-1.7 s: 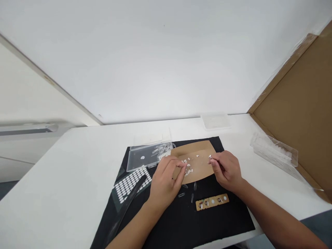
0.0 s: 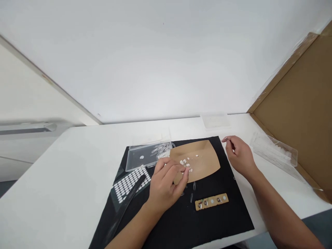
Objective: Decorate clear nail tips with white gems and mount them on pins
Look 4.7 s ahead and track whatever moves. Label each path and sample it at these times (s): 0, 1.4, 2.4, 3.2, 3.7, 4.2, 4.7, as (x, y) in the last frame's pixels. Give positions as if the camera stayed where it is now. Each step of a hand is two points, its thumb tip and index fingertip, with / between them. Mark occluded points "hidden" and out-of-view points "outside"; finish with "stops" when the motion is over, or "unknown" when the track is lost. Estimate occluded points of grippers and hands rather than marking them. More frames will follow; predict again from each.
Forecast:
small metal nail stand pin: (226, 140) (218, 153) stops
small metal nail stand pin: hidden (205, 188) (200, 176) stops
left hand: (186, 168)/(186, 173) (205, 190)/(208, 183) (194, 178)/(197, 179) (194, 179)/(197, 179) (194, 179)/(200, 177) (193, 179)/(198, 181) (194, 176)/(194, 177)
right hand: (228, 142)/(223, 142) (210, 195)/(191, 166) (201, 178)/(195, 178) (201, 180)/(198, 183) (201, 180)/(200, 183) (203, 180)/(200, 182) (200, 180)/(198, 180)

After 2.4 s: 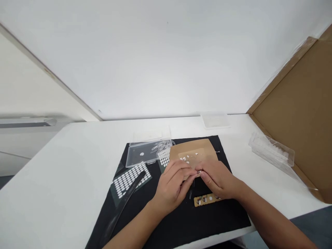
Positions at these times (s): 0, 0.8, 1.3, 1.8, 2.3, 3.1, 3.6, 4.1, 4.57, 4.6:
left hand: (193, 174)/(197, 175) (193, 176)/(196, 175) (193, 175)/(199, 173) (193, 175)/(198, 177) (193, 172)/(194, 173) (191, 169)/(190, 172) (190, 167)/(190, 170) (190, 170)/(192, 170) (196, 178)/(201, 174) (196, 178)/(201, 175)
right hand: (200, 174)/(194, 174) (200, 176)/(197, 180) (201, 176)/(199, 180) (203, 176)/(199, 179) (199, 177)/(198, 176) (200, 175)/(198, 175) stops

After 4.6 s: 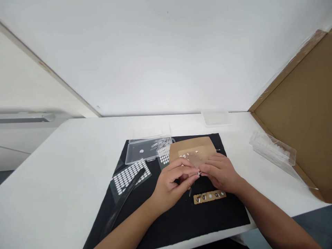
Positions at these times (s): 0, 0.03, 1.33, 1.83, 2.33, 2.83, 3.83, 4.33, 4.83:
small metal nail stand pin: (201, 173) (201, 173) (200, 173) (203, 169) (213, 157) (212, 155) (211, 156) (211, 156) (205, 168)
left hand: (195, 176)/(201, 172) (196, 176)/(201, 173) (178, 165)/(182, 174) (186, 171)/(182, 186) (188, 166)/(194, 159) (185, 164)/(188, 145) (182, 160)/(187, 152) (184, 160)/(188, 158) (192, 170)/(196, 165)
right hand: (201, 171)/(200, 173) (201, 171)/(199, 172) (201, 171)/(200, 173) (202, 171)/(201, 171) (213, 158)/(209, 158) (213, 156)/(208, 155) (213, 157)/(209, 158) (212, 157)/(208, 156) (204, 169)/(199, 167)

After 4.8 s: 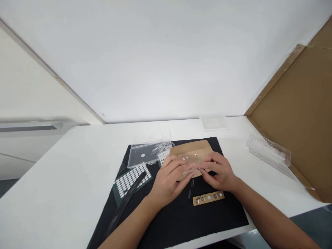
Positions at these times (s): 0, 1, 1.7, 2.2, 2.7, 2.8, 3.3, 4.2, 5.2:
small metal nail stand pin: (217, 153) (217, 153) (217, 153) (217, 153) (217, 153) (217, 153) (217, 153) (216, 153) (226, 186)
small metal nail stand pin: (202, 169) (199, 173) (203, 180) (223, 196) (224, 195) (223, 195) stops
left hand: (191, 172)/(194, 166) (193, 174)/(197, 173) (199, 183)/(198, 182) (208, 212)/(205, 201) (207, 207)/(206, 195) (207, 207)/(205, 195) (207, 206)/(204, 196) (207, 206)/(204, 196) (206, 206)/(202, 197)
right hand: (202, 170)/(197, 168) (200, 173)/(195, 172) (207, 177)/(203, 178) (224, 194)/(224, 196) (221, 195)/(224, 195) (222, 196)/(223, 195) (223, 194)/(224, 199) (219, 158)/(217, 151) (225, 187)/(222, 186)

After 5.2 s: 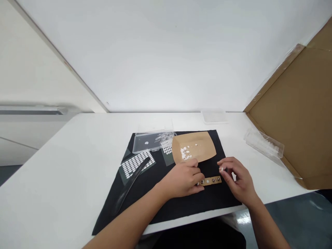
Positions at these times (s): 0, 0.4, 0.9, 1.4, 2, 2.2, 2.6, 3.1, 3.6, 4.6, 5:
small metal nail stand pin: (224, 169) (214, 177) (208, 181) stops
clear nail tip: hidden hidden hidden hidden hidden hidden hidden hidden (199, 158) (197, 156) (204, 145)
left hand: (205, 188)/(201, 181) (205, 187)/(201, 180) (205, 187)/(203, 181) (205, 187)/(202, 181) (205, 187)/(202, 180) (205, 187)/(202, 180) (205, 186)/(202, 180) (204, 186)/(201, 179) (196, 162)/(198, 161) (193, 158)/(198, 156) (196, 162)/(198, 156)
right hand: (222, 170)/(220, 170) (214, 177)/(214, 178) (210, 182)/(209, 182) (211, 181)/(210, 181) (232, 172)/(233, 160) (235, 170)/(235, 160) (231, 166)/(228, 161) (232, 162)/(231, 164) (200, 156)/(202, 157) (199, 159)/(199, 158) (206, 146)/(206, 146)

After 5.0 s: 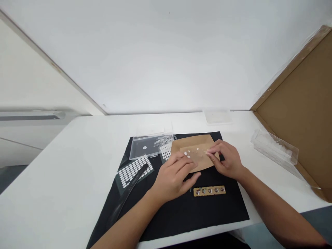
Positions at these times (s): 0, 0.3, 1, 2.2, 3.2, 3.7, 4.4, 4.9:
brown paper tray: (195, 152) (195, 153) (196, 141) stops
clear nail tip: (206, 152) (222, 133) (218, 137) (214, 151) (205, 165) (201, 175) stops
left hand: (197, 172)/(199, 166) (195, 172)/(196, 172) (192, 158)/(196, 156) (135, 151)/(144, 144) (163, 149)/(165, 151) (167, 159)/(165, 164) (167, 160)/(166, 163) (165, 160)/(164, 161)
right hand: (208, 153)/(208, 154) (224, 132)/(225, 135) (220, 138)/(221, 138) (216, 152)/(215, 151) (212, 164)/(208, 167) (214, 162)/(209, 162) stops

